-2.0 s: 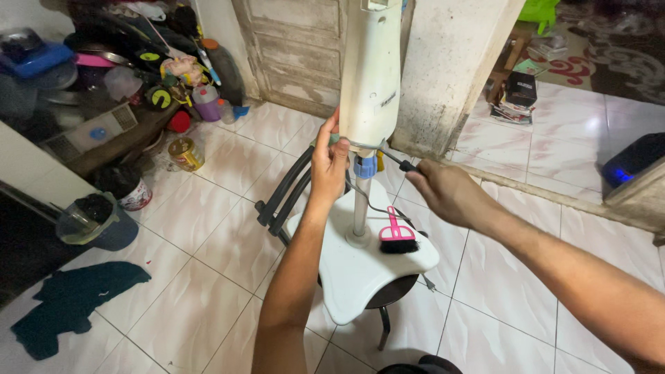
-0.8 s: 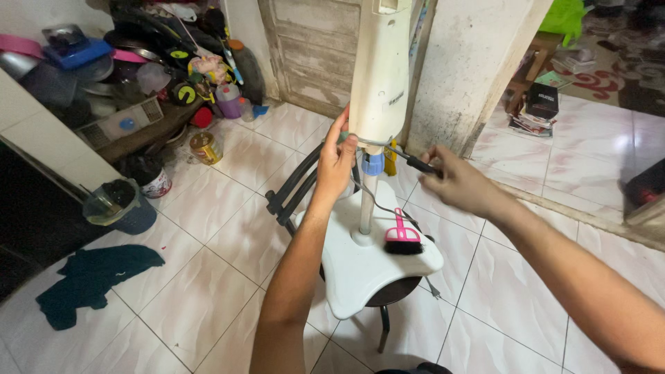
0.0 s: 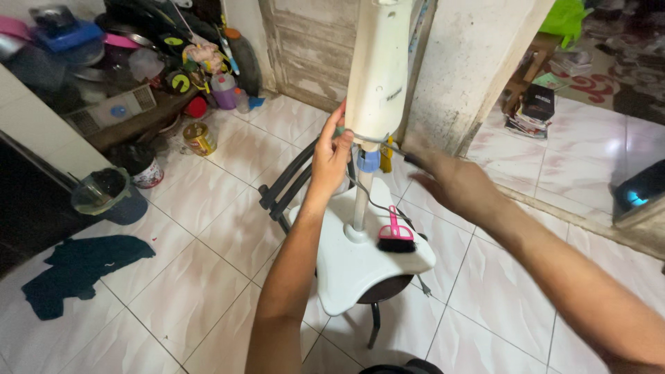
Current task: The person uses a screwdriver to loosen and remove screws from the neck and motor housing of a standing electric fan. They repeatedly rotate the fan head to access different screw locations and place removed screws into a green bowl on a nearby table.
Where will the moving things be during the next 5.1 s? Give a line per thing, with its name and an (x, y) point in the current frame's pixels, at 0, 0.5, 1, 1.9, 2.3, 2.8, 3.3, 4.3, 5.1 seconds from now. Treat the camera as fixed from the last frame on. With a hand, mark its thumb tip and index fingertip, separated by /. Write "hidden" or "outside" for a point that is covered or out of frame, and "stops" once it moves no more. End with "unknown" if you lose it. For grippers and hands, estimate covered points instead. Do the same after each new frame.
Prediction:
black-handled screwdriver: (412, 158) (403, 160) (406, 153) (410, 155) (420, 149) (401, 158) (392, 146) (422, 184) (472, 187)
white standing fan: (374, 112) (373, 109) (375, 111) (376, 110) (378, 108) (365, 116) (367, 85) outside outside
left hand: (352, 130)/(344, 102) (349, 130)/(341, 103) (352, 131)/(343, 104) (354, 130)/(345, 102) (366, 135)/(349, 90) (387, 130)/(361, 100) (377, 122)/(351, 97) (393, 168)/(388, 159) (393, 194)/(398, 188)
right hand: (427, 172)/(411, 135) (411, 168)/(413, 171) (427, 170)/(423, 152) (411, 168)/(415, 152) (425, 152)/(424, 164) (393, 160)/(399, 163) (393, 152)/(393, 162) (428, 208)/(410, 185) (498, 216)/(470, 205)

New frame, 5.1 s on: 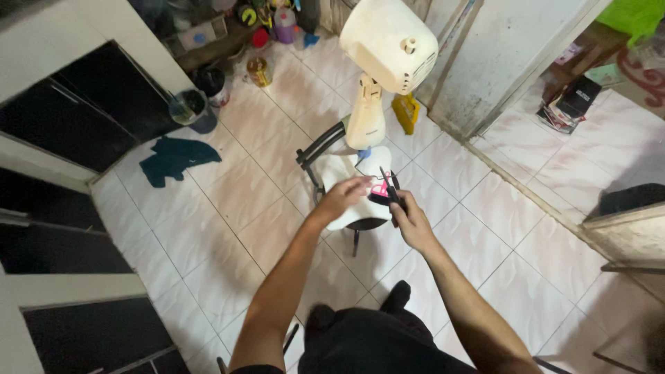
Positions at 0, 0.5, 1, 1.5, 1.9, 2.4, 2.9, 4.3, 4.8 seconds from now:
black-handled screwdriver: (392, 192) (373, 158) (376, 159) (370, 158) (376, 158) (377, 156) (366, 147) (369, 147) (398, 154)
white standing fan: (367, 123) (367, 123) (366, 102) (367, 105) (364, 103) (361, 102) (363, 103) (357, 101) (362, 98)
left hand: (364, 186)/(371, 182) (356, 129)/(357, 113) (362, 130)/(366, 116) (364, 132)/(369, 119) (364, 132)/(371, 120) (365, 132)/(371, 121) (363, 133)/(370, 122) (365, 138)/(366, 116) (366, 135)/(367, 114)
right hand: (394, 206)/(390, 198) (375, 168)/(378, 162) (375, 167)/(377, 162) (368, 168)/(375, 161) (369, 161)/(376, 154) (371, 157)/(377, 163) (360, 166)/(352, 150) (365, 147)/(366, 148) (398, 155)/(396, 156)

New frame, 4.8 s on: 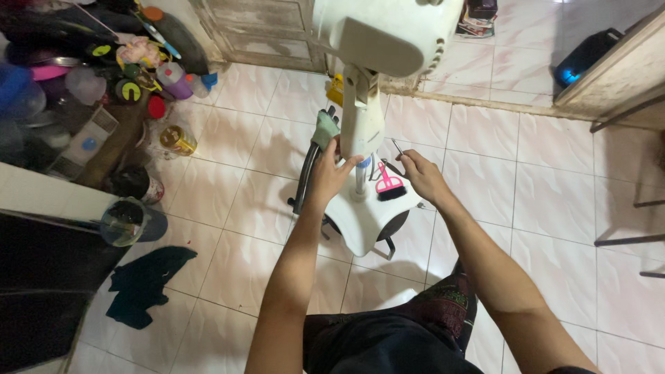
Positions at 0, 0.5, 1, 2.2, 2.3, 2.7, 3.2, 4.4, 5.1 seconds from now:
black-handled screwdriver: (401, 155) (393, 143) (401, 152) (407, 155) (401, 149) (397, 147) (393, 145) (391, 128) (388, 124)
left hand: (361, 157)/(344, 135) (363, 159)/(347, 135) (361, 156)/(345, 134) (361, 158)/(344, 136) (364, 158)/(345, 137) (372, 152)/(343, 131) (372, 152)/(344, 129) (363, 113)/(353, 84) (365, 114)/(353, 86)
right hand: (403, 156)/(398, 158) (392, 147)/(396, 145) (401, 152)/(394, 147) (413, 148)/(406, 164) (411, 151)/(407, 163) (396, 153)/(407, 159) (397, 150)/(395, 153) (389, 139)/(392, 123) (395, 136)/(395, 121)

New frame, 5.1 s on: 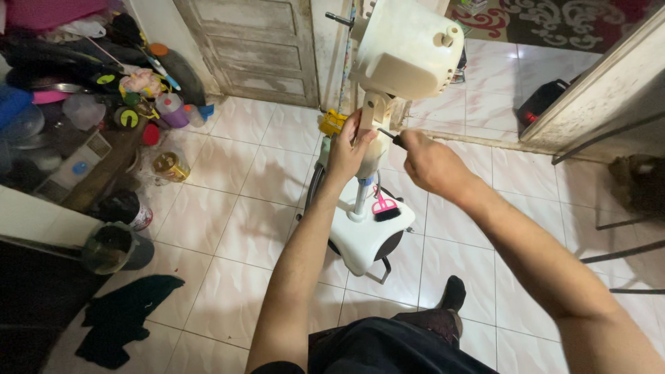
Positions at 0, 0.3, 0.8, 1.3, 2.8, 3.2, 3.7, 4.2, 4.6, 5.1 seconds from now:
black-handled screwdriver: (397, 140) (401, 145) (394, 140) (396, 138) (400, 125) (413, 132) (405, 130) (408, 129) (409, 132) (417, 137)
right hand: (404, 150)/(402, 138) (402, 140)/(395, 155) (393, 151)/(405, 147) (401, 155)/(406, 142) (401, 131)/(403, 132) (404, 130)/(398, 133) (410, 135)/(404, 116) (412, 140)/(422, 136) (425, 118)/(418, 127) (419, 125)/(410, 136)

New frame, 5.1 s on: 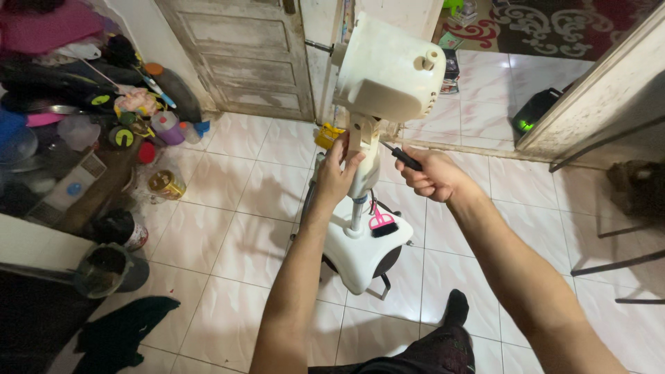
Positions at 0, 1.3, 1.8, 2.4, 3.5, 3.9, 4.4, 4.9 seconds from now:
black-handled screwdriver: (404, 158) (396, 153) (390, 149) (421, 187) (396, 171) (424, 100) (402, 134) (412, 92)
white standing fan: (367, 160) (366, 163) (366, 163) (364, 169) (361, 167) (362, 151) (354, 152) (359, 154)
left hand: (361, 154)/(348, 131) (362, 155)/(349, 131) (362, 156)/(347, 131) (365, 167)/(354, 135) (375, 157)/(371, 145) (343, 114)/(311, 82) (303, 75)/(346, 66) (301, 111)/(318, 90)
right hand: (406, 146)/(398, 157) (392, 158)/(397, 156) (391, 151)/(398, 167) (418, 166)/(416, 177) (398, 169)/(384, 160) (424, 92)/(420, 82) (360, 132)/(402, 91) (379, 116)/(400, 50)

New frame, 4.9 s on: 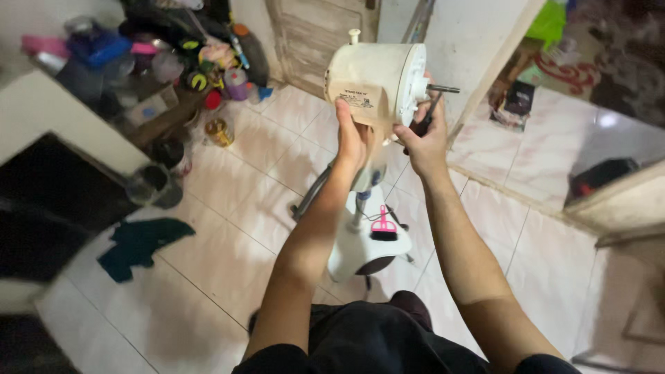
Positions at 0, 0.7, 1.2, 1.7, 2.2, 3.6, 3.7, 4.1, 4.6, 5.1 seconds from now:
black-handled screwdriver: (426, 117) (421, 172) (410, 145) (453, 176) outside outside outside outside outside outside
white standing fan: (372, 156) (374, 167) (372, 161) (374, 173) (347, 174) stops
left hand: (337, 104)/(360, 90) (370, 136)/(351, 109) (382, 150)/(350, 130) (383, 171)/(353, 151) (538, 249)/(540, 234) outside outside outside outside outside
right hand: (390, 129)/(429, 78) (416, 150)/(414, 146) (415, 120)/(399, 117) (453, 155)/(446, 153) (663, 281)/(657, 263) outside outside outside outside outside

